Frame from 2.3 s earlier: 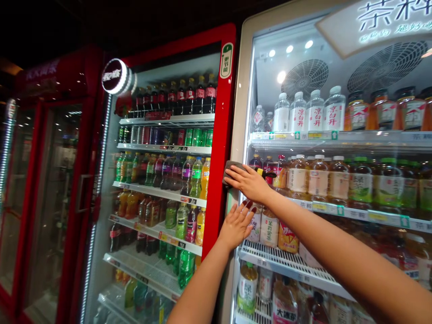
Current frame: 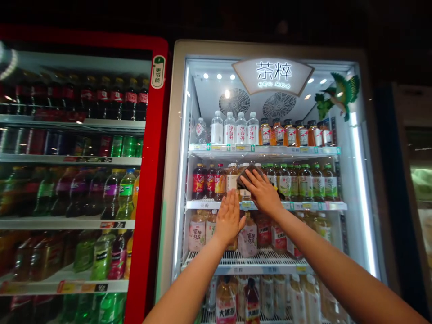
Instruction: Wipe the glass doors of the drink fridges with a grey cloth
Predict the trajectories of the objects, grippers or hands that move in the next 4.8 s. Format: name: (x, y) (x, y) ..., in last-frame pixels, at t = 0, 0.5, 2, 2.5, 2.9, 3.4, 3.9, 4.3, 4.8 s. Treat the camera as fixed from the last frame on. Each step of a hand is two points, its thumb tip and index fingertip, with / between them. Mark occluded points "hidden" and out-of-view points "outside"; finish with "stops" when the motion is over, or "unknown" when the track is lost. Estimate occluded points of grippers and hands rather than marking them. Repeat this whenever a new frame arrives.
grey cleaning cloth: (248, 176) (265, 178) (316, 173) (327, 171) (337, 168) (365, 172) (370, 174) (366, 154) (364, 152)
left hand: (244, 216)/(238, 195) (246, 214)/(241, 195) (246, 211)/(246, 194) (296, 214)/(301, 195) (298, 214)/(304, 196) stops
right hand: (255, 194)/(242, 179) (268, 194)/(259, 176) (312, 189)/(308, 170) (323, 186)/(321, 166) (335, 184)/(334, 165) (358, 185)/(363, 166) (371, 187)/(369, 168) (367, 167)/(365, 150) (356, 161)/(358, 148)

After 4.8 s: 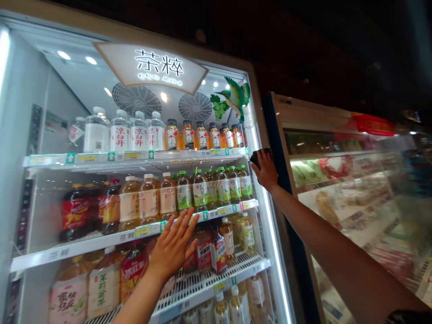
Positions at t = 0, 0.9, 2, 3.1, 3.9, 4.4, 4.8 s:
grey cleaning cloth: (259, 157) (250, 164) (209, 161) (188, 166) (178, 187) (153, 191) (123, 192)
left hand: (198, 238)/(199, 216) (198, 240)/(199, 218) (198, 243)/(198, 220) (130, 277)/(142, 244) (128, 278)/(134, 244) stops
right hand: (255, 166)/(255, 154) (248, 174)/(243, 163) (210, 178)/(198, 164) (189, 185)/(179, 168) (183, 200)/(163, 187) (161, 201)/(139, 192) (137, 203)/(111, 196)

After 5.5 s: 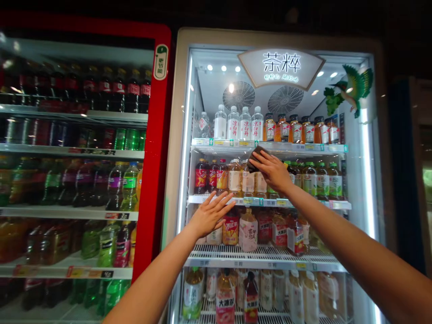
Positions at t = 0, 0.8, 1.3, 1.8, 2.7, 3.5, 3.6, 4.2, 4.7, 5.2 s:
grey cleaning cloth: (257, 159) (244, 154) (236, 147) (225, 148) (196, 153) (174, 164) (169, 172) (189, 144) (197, 150) (221, 150)
left hand: (226, 220)/(237, 202) (220, 218)/(226, 199) (220, 219)/(226, 199) (214, 219)/(221, 201) (189, 219)/(192, 200) (191, 222)/(192, 202) (191, 222)/(192, 202) (190, 222)/(192, 202) (189, 219)/(192, 200) (201, 196)/(201, 175)
right hand: (261, 171)/(248, 161) (245, 168)/(233, 155) (237, 164)/(225, 149) (228, 162)/(214, 150) (195, 165)/(185, 162) (178, 171)/(168, 170) (174, 176)/(164, 175) (185, 157)/(177, 149) (197, 162)/(186, 152) (221, 161)/(211, 148)

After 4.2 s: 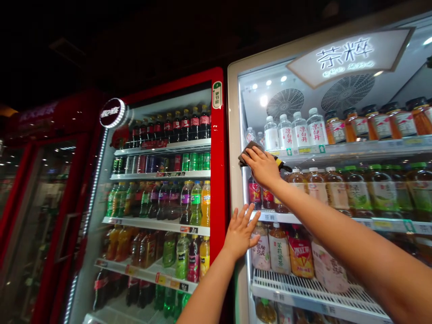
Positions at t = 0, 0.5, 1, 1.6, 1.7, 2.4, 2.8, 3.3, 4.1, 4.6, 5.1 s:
grey cleaning cloth: (250, 154) (259, 159) (284, 156) (310, 144) (316, 140) (346, 146) (382, 135) (384, 136) outside outside outside
left hand: (259, 236)/(259, 214) (258, 232)/(260, 211) (269, 207)/(268, 185) (300, 199)/(300, 175) (302, 199)/(302, 174) (319, 191)/(321, 167) (336, 192)/(341, 168) (372, 192)/(376, 165) (395, 184)/(400, 156) (428, 179)/outside outside
right hand: (248, 167)/(238, 160) (260, 171)/(247, 162) (286, 168)/(273, 155) (322, 159)/(305, 152) (326, 157)/(309, 148) (355, 165)/(339, 146) (384, 155)/(372, 135) (405, 155)/(382, 135) outside outside outside

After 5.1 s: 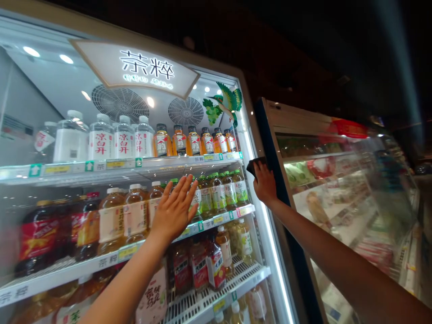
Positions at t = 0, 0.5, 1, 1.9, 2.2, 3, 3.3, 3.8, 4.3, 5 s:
grey cleaning cloth: (256, 166) (257, 162) (252, 154) (230, 159) (220, 147) (213, 158) (193, 151) (176, 148) (161, 149) (121, 174)
left hand: (198, 204)/(199, 182) (198, 203)/(199, 182) (198, 204)/(199, 182) (197, 205)/(198, 184) (198, 207)/(198, 185) (193, 213)/(193, 188) (143, 217)/(143, 188) (104, 229)/(103, 200) (108, 231)/(104, 201) (108, 233)/(105, 203)
right hand: (257, 175)/(254, 160) (262, 171)/(254, 157) (255, 165)/(248, 150) (232, 167)/(225, 158) (221, 157)/(215, 146) (216, 167)/(207, 157) (197, 164)/(189, 152) (180, 162)/(171, 151) (162, 162)/(154, 149) (128, 185)/(111, 176)

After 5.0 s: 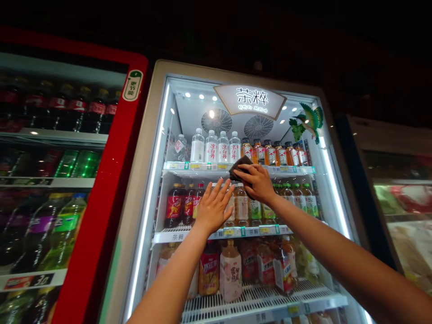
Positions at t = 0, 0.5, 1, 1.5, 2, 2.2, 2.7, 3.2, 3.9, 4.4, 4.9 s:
grey cleaning cloth: (241, 168) (230, 161) (211, 163) (191, 158) (173, 158) (173, 161) (154, 158) (149, 170) (142, 152) (142, 146) (138, 173)
left hand: (233, 206)/(235, 186) (232, 210)/(234, 190) (189, 216)/(193, 196) (188, 219)/(192, 198) (189, 222)/(191, 205) (189, 222)/(190, 206) (187, 226)/(187, 213) (149, 227)/(155, 203) (144, 232)/(149, 207) (143, 232)/(147, 209) (145, 231)/(148, 214)
right hand: (245, 177)/(235, 169) (235, 172)/(225, 163) (216, 177)/(206, 165) (196, 172)/(187, 160) (178, 173)/(166, 161) (177, 173)/(164, 165) (158, 173)/(144, 164) (148, 179)/(140, 181) (141, 164)/(129, 161) (141, 159)/(128, 149) (137, 181)/(129, 175)

